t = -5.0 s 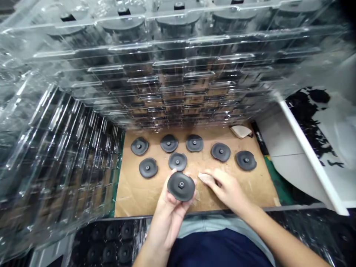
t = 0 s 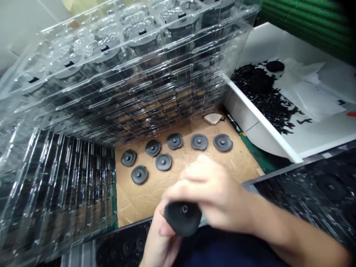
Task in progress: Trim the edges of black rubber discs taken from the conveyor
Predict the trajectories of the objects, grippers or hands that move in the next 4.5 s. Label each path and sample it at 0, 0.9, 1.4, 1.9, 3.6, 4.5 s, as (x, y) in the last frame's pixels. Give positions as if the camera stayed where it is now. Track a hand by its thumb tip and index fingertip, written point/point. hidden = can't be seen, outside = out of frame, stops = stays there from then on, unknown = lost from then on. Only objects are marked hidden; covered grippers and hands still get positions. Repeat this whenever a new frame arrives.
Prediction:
black rubber disc: hidden (167, 198) (171, 207) (176, 218) hidden hidden
cream triangular sanding pad: hidden hidden (153, 194) (165, 204) (155, 189) (144, 192)
right hand: (177, 205)/(160, 211) (195, 183)/(189, 185) (162, 201)/(151, 201) (174, 204)/(163, 211) (171, 185)/(157, 197) (160, 206)/(146, 200)

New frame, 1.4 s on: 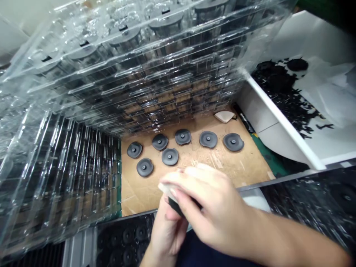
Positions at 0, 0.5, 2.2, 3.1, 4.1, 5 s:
black rubber disc: (182, 204) (187, 215) hidden hidden (195, 209) (188, 201)
cream triangular sanding pad: (167, 190) (183, 201) (167, 184) (158, 186) (216, 169) (184, 173)
right hand: (178, 198)/(164, 196) (196, 202)/(178, 208) (186, 182)/(170, 192) (175, 202)/(160, 195) (218, 179)/(204, 174) (201, 175)/(184, 183)

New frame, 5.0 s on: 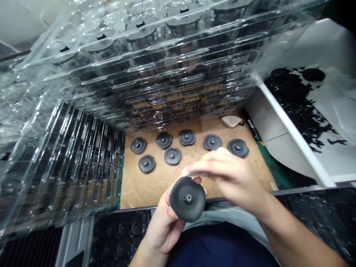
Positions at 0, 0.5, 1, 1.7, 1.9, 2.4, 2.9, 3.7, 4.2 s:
black rubber disc: (188, 200) (184, 192) (179, 195) (183, 200) (184, 202) (181, 199) stops
cream triangular sanding pad: (187, 171) (209, 172) (170, 203) (197, 173) (201, 167) (164, 201) (204, 173) (169, 212) (200, 170)
left hand: (180, 207)/(188, 175) (174, 200)/(181, 170) (179, 198)/(181, 173) unknown
right hand: (205, 176)/(187, 182) (205, 174)/(196, 165) (191, 206)/(173, 201) (191, 190)/(173, 195) (205, 166)/(194, 164) (195, 196)/(172, 202) (206, 172)/(196, 172) (186, 220)/(168, 214) (202, 166)/(193, 163)

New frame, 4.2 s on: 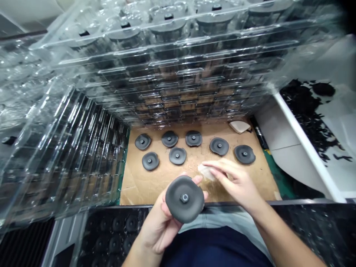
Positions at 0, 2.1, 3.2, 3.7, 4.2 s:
black rubber disc: (185, 199) outside outside stops
left hand: (168, 203)/(184, 177) outside unknown

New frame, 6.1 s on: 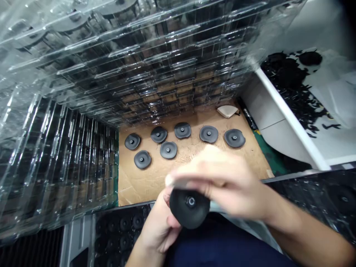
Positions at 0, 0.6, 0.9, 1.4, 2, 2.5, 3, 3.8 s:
cream triangular sanding pad: (177, 181) (179, 189) (186, 172) (202, 165) (174, 183) (214, 187) (209, 166) (194, 196)
black rubber disc: hidden (182, 183) (177, 180) (179, 177) (175, 185) (182, 183) (176, 169) (173, 179)
right hand: (190, 191)/(174, 197) (206, 196)/(180, 196) (197, 172)/(185, 172) (198, 172)/(187, 163) (181, 195)/(165, 187) (218, 177)/(205, 170) (208, 169)/(207, 161) (194, 192)/(181, 181)

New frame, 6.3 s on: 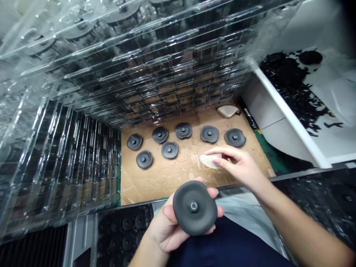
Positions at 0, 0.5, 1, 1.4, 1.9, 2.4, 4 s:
cream triangular sanding pad: (211, 160) (198, 172) (165, 201) (204, 172) (162, 176) (175, 182) (163, 188)
black rubber disc: (194, 208) (191, 206) (190, 219) (173, 178) (171, 196) hidden (180, 175)
left hand: (173, 208)/(199, 180) (188, 201)/(193, 176) (189, 211)/(184, 172) (160, 191)/(167, 162) (181, 189)/(178, 166) unknown
right hand: (210, 157)/(202, 156) (200, 196)/(174, 204) (196, 190)/(170, 199) (206, 170)/(200, 166) (177, 191)/(160, 186) (200, 175)/(182, 182) (191, 201)/(173, 194)

